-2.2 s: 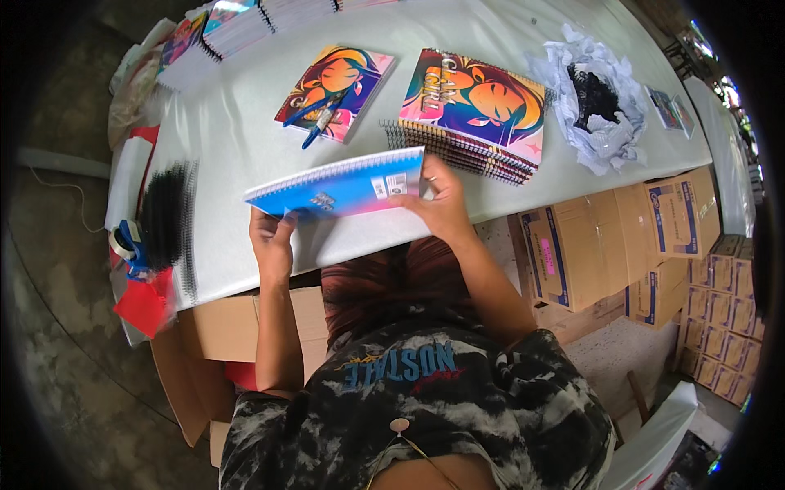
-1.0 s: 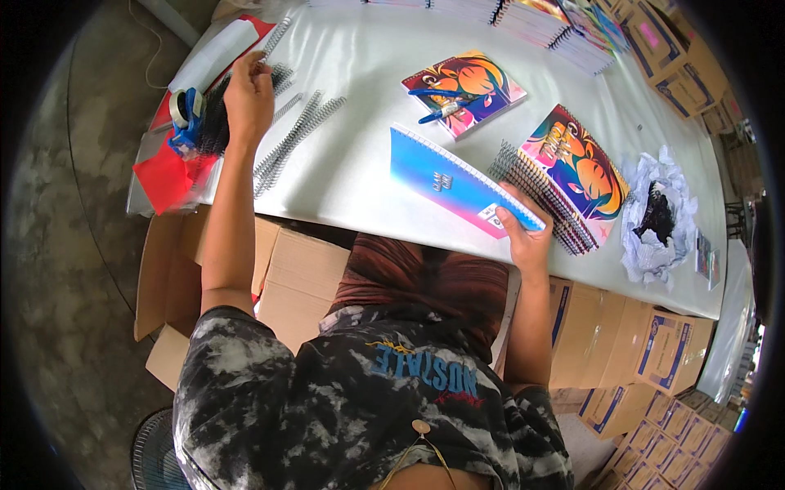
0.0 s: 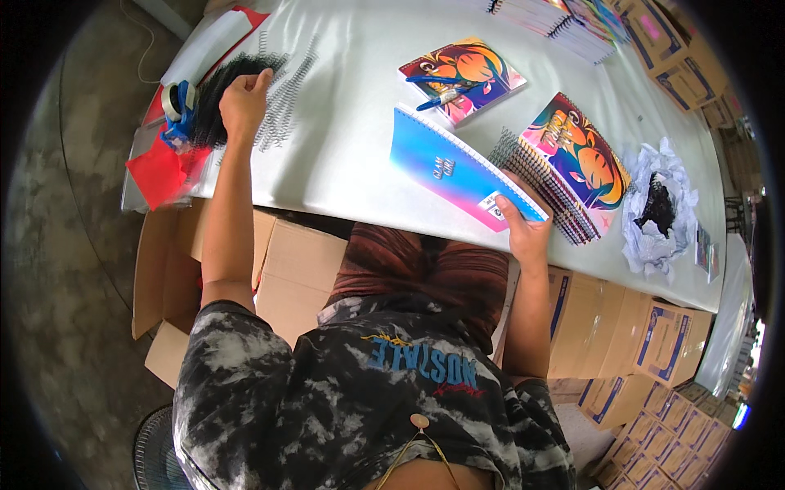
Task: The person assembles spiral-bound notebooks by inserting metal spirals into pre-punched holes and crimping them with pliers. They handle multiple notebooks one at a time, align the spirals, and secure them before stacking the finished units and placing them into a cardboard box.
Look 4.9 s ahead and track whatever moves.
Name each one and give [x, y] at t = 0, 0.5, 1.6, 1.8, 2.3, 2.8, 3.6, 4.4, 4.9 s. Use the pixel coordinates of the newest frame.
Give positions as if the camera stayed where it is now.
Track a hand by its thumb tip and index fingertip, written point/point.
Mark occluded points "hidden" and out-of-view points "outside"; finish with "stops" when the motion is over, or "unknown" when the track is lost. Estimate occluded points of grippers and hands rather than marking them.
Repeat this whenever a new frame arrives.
Glam Girl notebook with blue-pink back: [456, 173] [462, 177] [454, 187] [460, 183] [455, 188] [441, 197] [410, 203] [412, 209] [409, 203]
black metal spiral coil: [270, 81] [389, 122] [381, 129] [389, 119] [389, 127] [377, 129] [334, 141] [345, 135] [365, 151]
left hand: [267, 74]/[258, 81] [385, 115]/[382, 130] [372, 141]/[386, 124] [392, 117]/[402, 105] [389, 125]/[409, 103] [408, 161]/[406, 85] [388, 254]/[380, 185] [403, 238]/[379, 142] [372, 219]/[338, 106]
right hand: [499, 199]/[503, 174] [501, 203]/[505, 180] [495, 210]/[493, 189] [492, 210]/[491, 190] [486, 216]/[485, 192] [476, 222]/[476, 200] [455, 232]/[453, 212] [441, 234]/[449, 209] [442, 232]/[446, 206]

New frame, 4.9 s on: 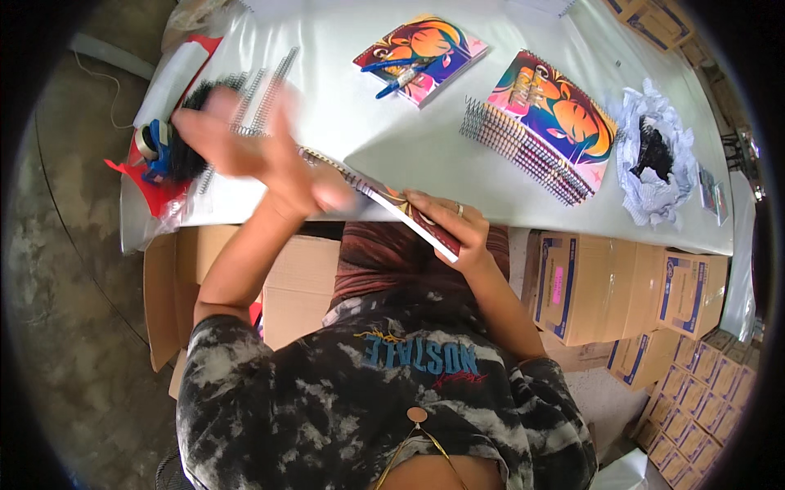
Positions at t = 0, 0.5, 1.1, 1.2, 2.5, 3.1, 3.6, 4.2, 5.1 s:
Glam Girl notebook with blue-pink back: [378, 198] [415, 198] [416, 198] [424, 201] [449, 161] [436, 222] [577, 117] [553, 117] [553, 117]
Glam Girl notebook with blue-pink back: [420, 58] [420, 58] [420, 58] [420, 58] [420, 58] [420, 58] [420, 58] [427, 63] [399, 39]
black metal spiral coil: [316, 158] [285, 108] [321, 111] [322, 111] [453, 166] [458, 196] [553, 143] [527, 143] [527, 143]
blue-handled pliers: [400, 73] [400, 73] [400, 73] [400, 73] [400, 73] [400, 73] [400, 73] [405, 77] [425, 66]
left hand: [340, 222]/[278, 123] [433, 171]/[388, 131] [431, 204]/[373, 78] [432, 220]/[394, 110] [420, 267]/[407, 177] [411, 172]/[417, 162] [521, 82]/[509, 76] [369, 79]/[387, 60] [350, 27]/[352, 17]
right hand: [418, 221]/[416, 194] [421, 211]/[416, 181] [432, 204]/[426, 177] [433, 205]/[427, 178] [384, 281]/[415, 183] [443, 200]/[458, 189] [600, 179]/[625, 193] [574, 217]/[601, 215] [468, 200]/[474, 179]

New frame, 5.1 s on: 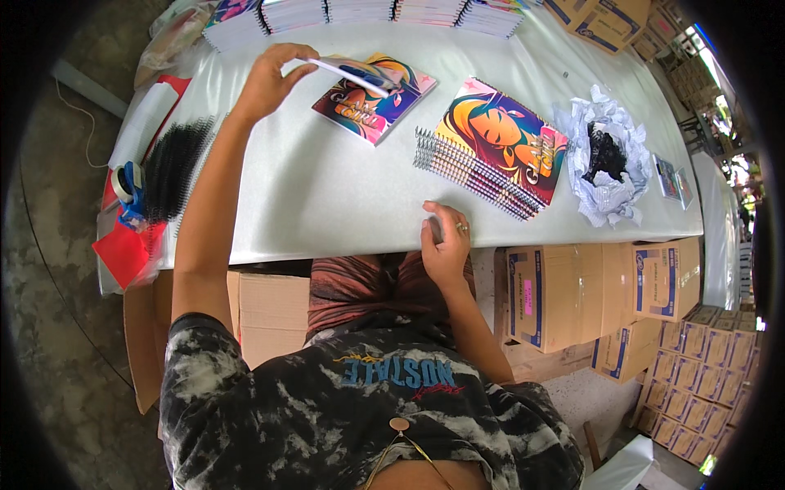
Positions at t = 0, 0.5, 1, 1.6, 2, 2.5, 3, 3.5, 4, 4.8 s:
Glam Girl notebook with blue-pink back: [352, 75] [371, 222] [388, 199] [378, 200] [380, 187] [379, 193] [373, 205] [374, 212] [370, 211] [367, 218]
black metal spiral coil: [235, 142] [235, 142] [235, 142] [213, 137] [278, 149] [294, 157] [266, 172] [295, 177] [288, 170] [275, 168]
left hand: [307, 66]/[308, 56] [359, 223]/[359, 186] [332, 206]/[341, 182] [213, 144]/[202, 144] [264, 162]/[278, 152] [297, 160]/[297, 166] [292, 176]/[292, 168] [300, 181]/[298, 163] [302, 157]/[305, 117] [340, 242]/[317, 177]
right hand: [426, 224]/[430, 204] [382, 229]/[386, 200] [434, 208]/[435, 194] [426, 213]/[421, 190] [431, 196]/[427, 172] [428, 205]/[425, 185] [424, 214]/[418, 194] [419, 226]/[410, 206] [418, 223]/[409, 204] [418, 231]/[407, 213]

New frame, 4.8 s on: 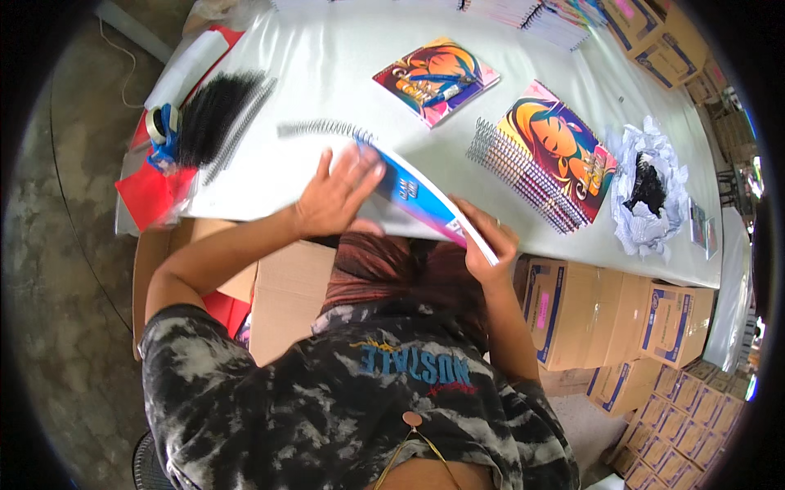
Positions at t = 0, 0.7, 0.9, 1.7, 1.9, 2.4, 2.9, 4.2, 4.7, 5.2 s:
Glam Girl notebook with blue-pink back: [420, 198] [390, 210] [390, 209] [383, 218] [402, 204] [403, 211] [390, 219] [410, 238] [421, 238] [427, 226]
black metal spiral coil: [334, 127] [311, 139] [322, 146] [347, 182] [350, 146] [341, 138] [352, 177] [292, 128] [416, 163] [461, 203]
left hand: [381, 217]/[373, 147] [352, 222]/[288, 146] [369, 240]/[339, 163] [393, 255]/[368, 172] [396, 245]/[389, 168] [401, 241]/[384, 140] [389, 243]/[359, 139] [429, 264]/[419, 144] [389, 172]/[399, 161] [423, 180]/[432, 166]
right hand: [464, 222]/[458, 202] [424, 232]/[428, 212] [420, 232]/[425, 212] [415, 234]/[416, 209] [427, 222]/[430, 198] [424, 223]/[419, 192] [408, 226]/[397, 202] [394, 226]/[395, 189] [428, 194]/[431, 167] [436, 198]/[454, 190]

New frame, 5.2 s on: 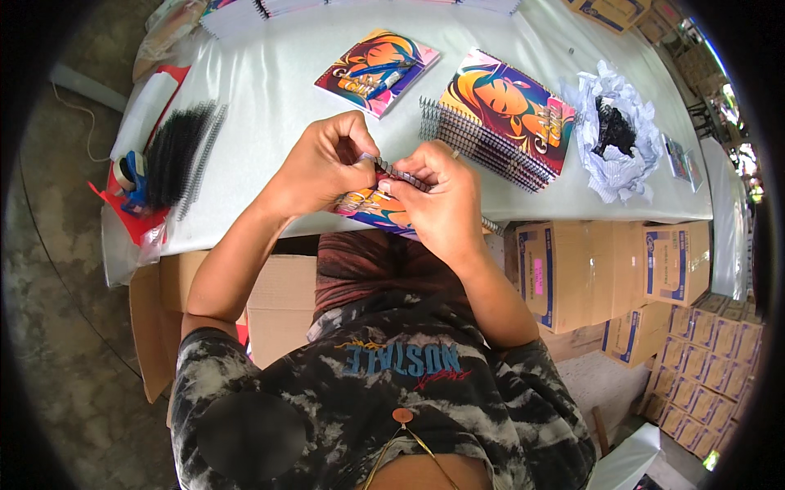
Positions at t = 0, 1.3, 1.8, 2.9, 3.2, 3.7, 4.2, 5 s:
Glam Girl notebook with blue-pink back: [385, 211] [513, 98] stops
Glam Girl notebook with blue-pink back: [378, 71] [384, 71] [369, 105] [317, 173] [331, 167] [366, 160] [367, 156] [364, 170]
black metal spiral coil: [413, 181] [528, 69] stops
black metal spiral coil: hidden [204, 160] [204, 160] [204, 160] [212, 141] [220, 97] [287, 126] [287, 145]
blue-handled pliers: [385, 75] [379, 76] [357, 93] stops
left hand: [372, 167]/[378, 152] [342, 105]/[360, 82] [362, 154]/[375, 142] [304, 194]/[302, 169] [219, 140]/[211, 140] [220, 129]/[226, 117] [285, 128]/[286, 142] [286, 157]/[287, 137]
right hand: [389, 182]/[405, 171] [540, 179]/[552, 173] [394, 178]/[388, 138] [384, 186]/[385, 165] [403, 170]/[397, 152] [422, 167]/[416, 145] [422, 165]/[417, 144] [416, 179]/[407, 160]

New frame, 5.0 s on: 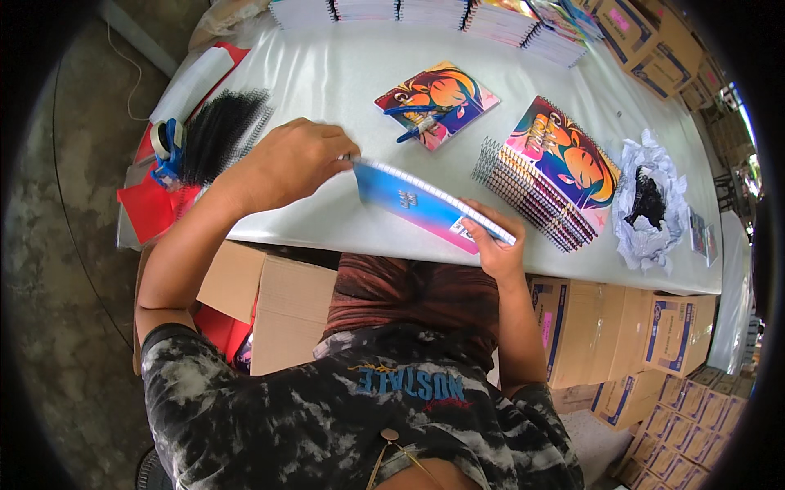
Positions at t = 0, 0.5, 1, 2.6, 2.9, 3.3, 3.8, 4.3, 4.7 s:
Glam Girl notebook with blue-pink back: [424, 205] [418, 209] [402, 216] [391, 229] [398, 240] [409, 232] [421, 243] [369, 193] [407, 223]
black metal spiral coil: [347, 158] [347, 162] [284, 150] [318, 169] [337, 180] [315, 176] [357, 182] [375, 174] [325, 189]
left hand: [340, 170]/[347, 149] [346, 163]/[348, 144] [369, 225]/[349, 148] [381, 283]/[348, 195] [393, 279]/[358, 201] [418, 252]/[403, 184] [391, 306]/[417, 218] [427, 311]/[434, 212] [433, 170]/[409, 107]
right hand: [464, 221]/[460, 201] [458, 229]/[450, 206] [450, 236]/[444, 213] [420, 242]/[417, 221] [418, 251]/[418, 228] [416, 233]/[416, 203] [420, 243]/[413, 208] [409, 243]/[411, 206] [392, 248]/[382, 228]

